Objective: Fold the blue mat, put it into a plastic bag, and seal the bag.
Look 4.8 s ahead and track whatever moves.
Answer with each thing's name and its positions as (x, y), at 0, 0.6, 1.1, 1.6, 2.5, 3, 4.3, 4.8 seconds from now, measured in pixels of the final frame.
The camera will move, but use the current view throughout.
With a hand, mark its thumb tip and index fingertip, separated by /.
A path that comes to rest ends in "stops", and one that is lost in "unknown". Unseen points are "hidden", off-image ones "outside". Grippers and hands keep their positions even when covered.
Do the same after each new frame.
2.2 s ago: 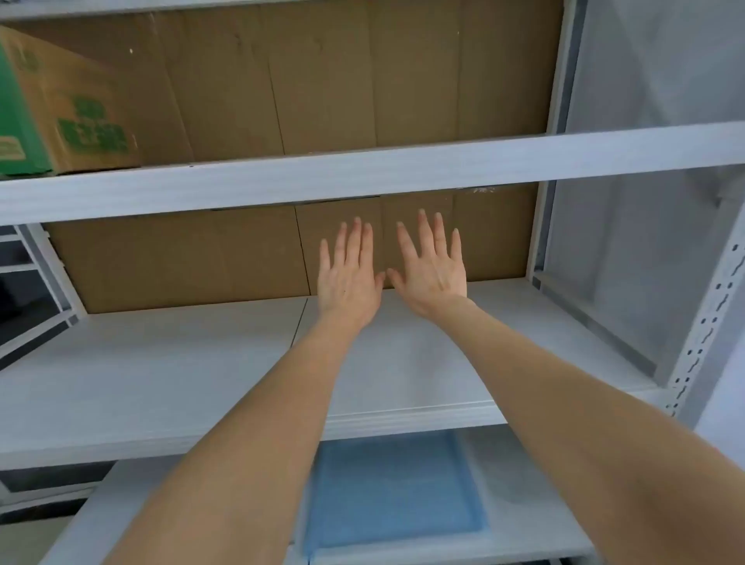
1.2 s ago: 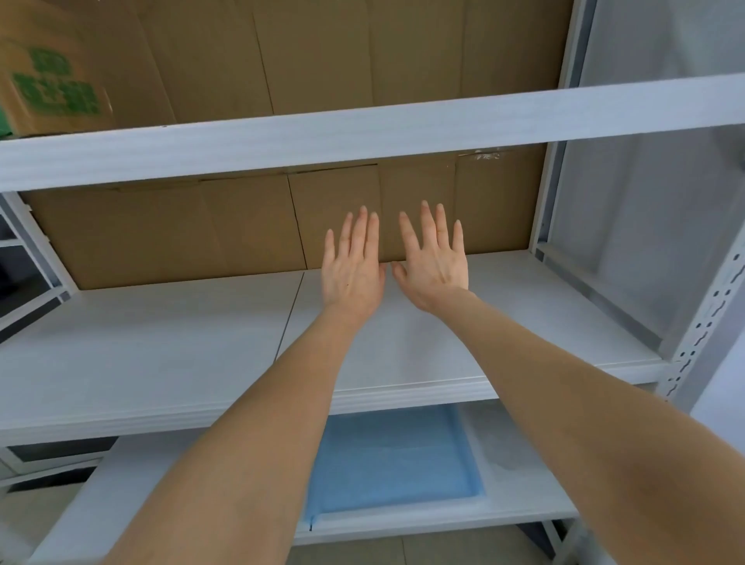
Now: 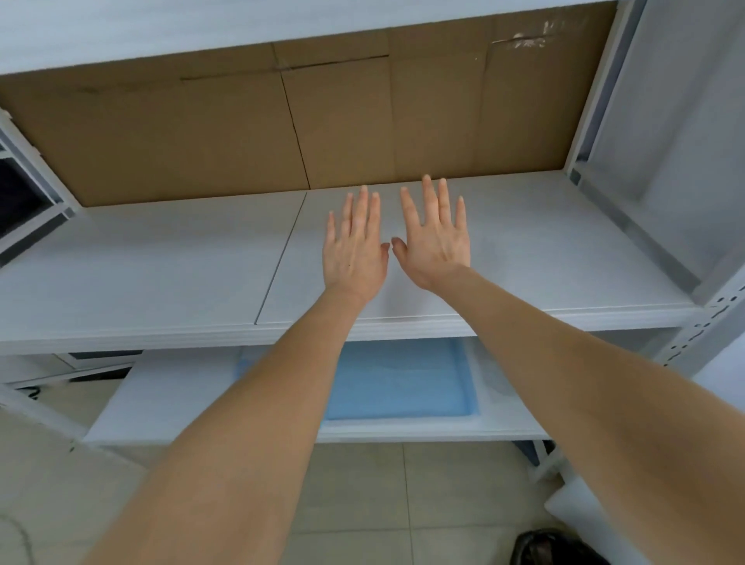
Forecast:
left hand: (384, 240)/(368, 192) (384, 303)/(376, 253) (381, 371)/(379, 326) (379, 383)/(374, 344) (394, 370)/(389, 344) (391, 382)/(388, 357) (375, 394)/(369, 372) (406, 379)/(403, 355)
right hand: (395, 233)/(408, 184) (401, 297)/(422, 248) (396, 371)/(417, 330) (394, 382)/(407, 356) (403, 370)/(410, 345) (401, 385)/(407, 362) (385, 391)/(389, 368) (417, 381)/(425, 359)

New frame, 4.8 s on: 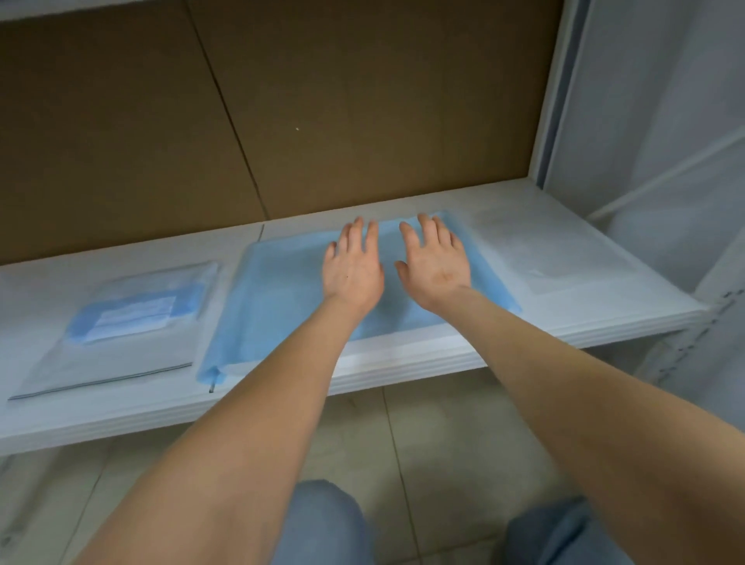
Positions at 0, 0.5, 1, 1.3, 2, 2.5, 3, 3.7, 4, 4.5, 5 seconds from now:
blue mat: (355, 289) (355, 289) (355, 289) (355, 289) (355, 289) (355, 289) (335, 286) (309, 290) (308, 290) (317, 285) (346, 277)
left hand: (377, 260)/(367, 216) (305, 269)/(295, 232) (341, 268)/(332, 237) (358, 266)/(351, 235) (313, 290)/(309, 268) (298, 293)/(287, 273) (216, 308)/(203, 301) (175, 317)/(169, 317) (165, 318)/(164, 315) (174, 291)/(167, 285) (251, 221)/(248, 224)
right hand: (399, 257)/(406, 217) (333, 265)/(334, 229) (376, 259)/(378, 225) (385, 260)/(389, 226) (343, 276)/(343, 251) (453, 264)/(457, 245) (433, 268)/(438, 255) (409, 254)/(428, 250) (417, 258)/(421, 264) (429, 256)/(431, 255) (434, 240)/(435, 239)

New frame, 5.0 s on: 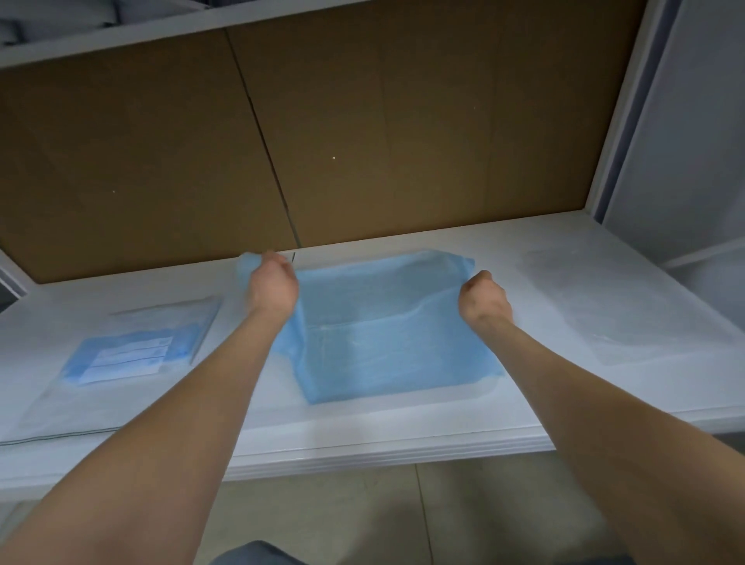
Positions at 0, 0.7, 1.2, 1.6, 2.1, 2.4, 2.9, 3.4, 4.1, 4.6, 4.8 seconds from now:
blue mat: (378, 324) (401, 332) (417, 339) (426, 337) (443, 339) (475, 341) (472, 351) (510, 296) (534, 333) (544, 336) (542, 333)
left hand: (279, 261)/(276, 263) (411, 287)/(411, 286) (440, 280)/(437, 275) (441, 288)/(436, 296) (491, 300)/(491, 288) (466, 278)/(471, 271) (425, 326)/(415, 327) (449, 242)/(444, 225) (472, 331)/(466, 318) (548, 272)/(536, 301) (541, 251)/(539, 278)
right hand: (480, 289)/(481, 286) (436, 308)/(432, 316) (457, 286)/(451, 293) (450, 287)/(443, 303) (460, 265)/(458, 286) (514, 283)/(510, 284) (499, 301)/(510, 301) (562, 241)/(586, 226) (589, 293)/(600, 284) (560, 272)/(559, 280) (527, 265)/(520, 271)

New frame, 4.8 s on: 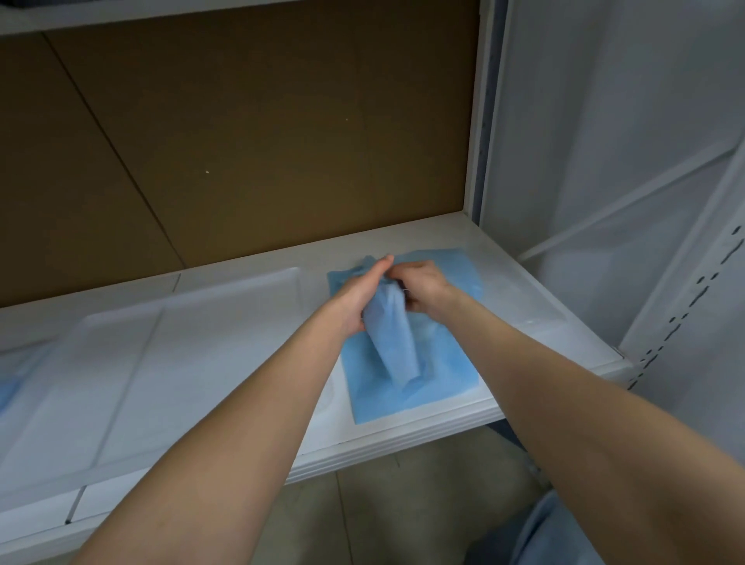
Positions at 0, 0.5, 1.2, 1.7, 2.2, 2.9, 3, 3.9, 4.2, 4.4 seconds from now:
blue mat: (405, 335) (343, 330) (310, 352) (310, 346) (299, 348) (340, 346) (343, 348) (375, 336) (369, 338) (365, 338)
left hand: (396, 259)/(401, 283) (214, 290)/(200, 279) (446, 329)/(430, 323) (419, 305)/(426, 306) (412, 303)/(415, 305) (419, 334)/(417, 316) (405, 328)/(405, 314) (187, 344)/(172, 352) (170, 336)/(165, 340) (166, 335)/(152, 348)
right hand: (386, 273)/(381, 279) (338, 334)/(337, 324) (463, 292)/(480, 283) (454, 297)/(450, 295) (436, 286)/(440, 292) (452, 316)/(459, 301) (445, 317)/(455, 305) (260, 327)/(264, 309) (255, 329)/(260, 312) (255, 329)/(260, 314)

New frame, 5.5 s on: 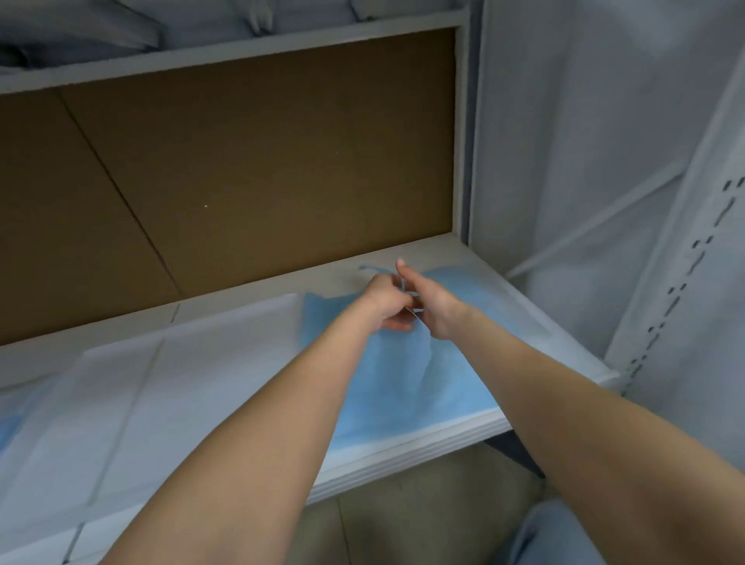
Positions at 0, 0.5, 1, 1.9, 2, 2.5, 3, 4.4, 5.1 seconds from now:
blue mat: (407, 363) (432, 360) (429, 356) (425, 351) (425, 351) (430, 357) (431, 326) (396, 315) (404, 316)
left hand: (410, 299)/(412, 288) (416, 312)/(423, 302) (404, 307)/(399, 287) (362, 359)/(347, 337) (361, 366)/(346, 345) (354, 390)/(359, 396) (361, 361)/(360, 356) (334, 319)/(325, 318) (337, 314)/(326, 315)
right hand: (395, 262)/(390, 287) (468, 303)/(477, 300) (484, 283)/(472, 271) (493, 326)/(488, 310) (483, 335)/(482, 317) (518, 363)/(529, 352) (529, 327)/(528, 321) (442, 279)/(452, 260) (473, 292)/(477, 289)

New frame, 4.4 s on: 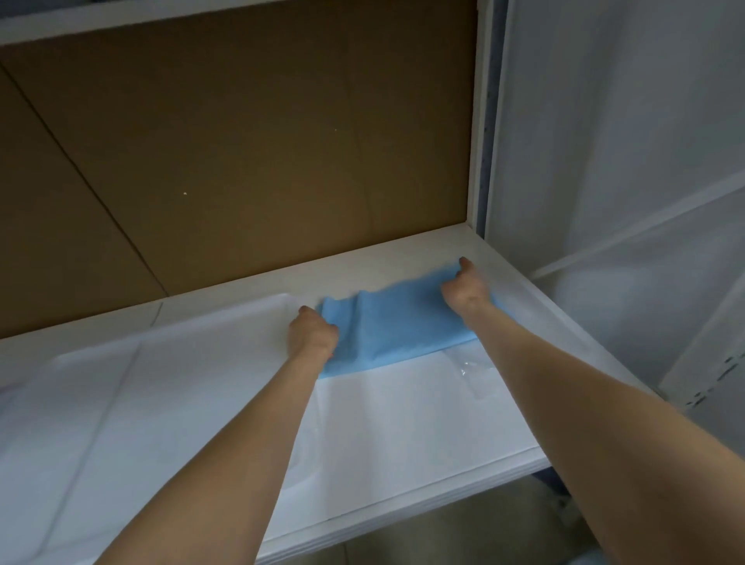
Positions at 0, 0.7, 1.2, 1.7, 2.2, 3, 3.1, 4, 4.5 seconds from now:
blue mat: (398, 323) (409, 327) (400, 352) (384, 332) (385, 359) (402, 359) (421, 358) (401, 340) (380, 374)
left hand: (325, 328)/(316, 325) (329, 322)/(317, 323) (318, 328)/(297, 342) (292, 325)/(290, 334) (307, 330)/(286, 319) (351, 309)/(349, 303) (393, 301)/(390, 293) (373, 327)/(367, 341) (345, 352)/(342, 326)
right hand: (452, 282)/(463, 258) (488, 298)/(493, 293) (476, 317)/(492, 308) (485, 312)/(485, 302) (459, 312)/(477, 295) (458, 329)/(474, 323) (460, 328)/(475, 323) (419, 323)/(409, 311) (445, 330)/(453, 311)

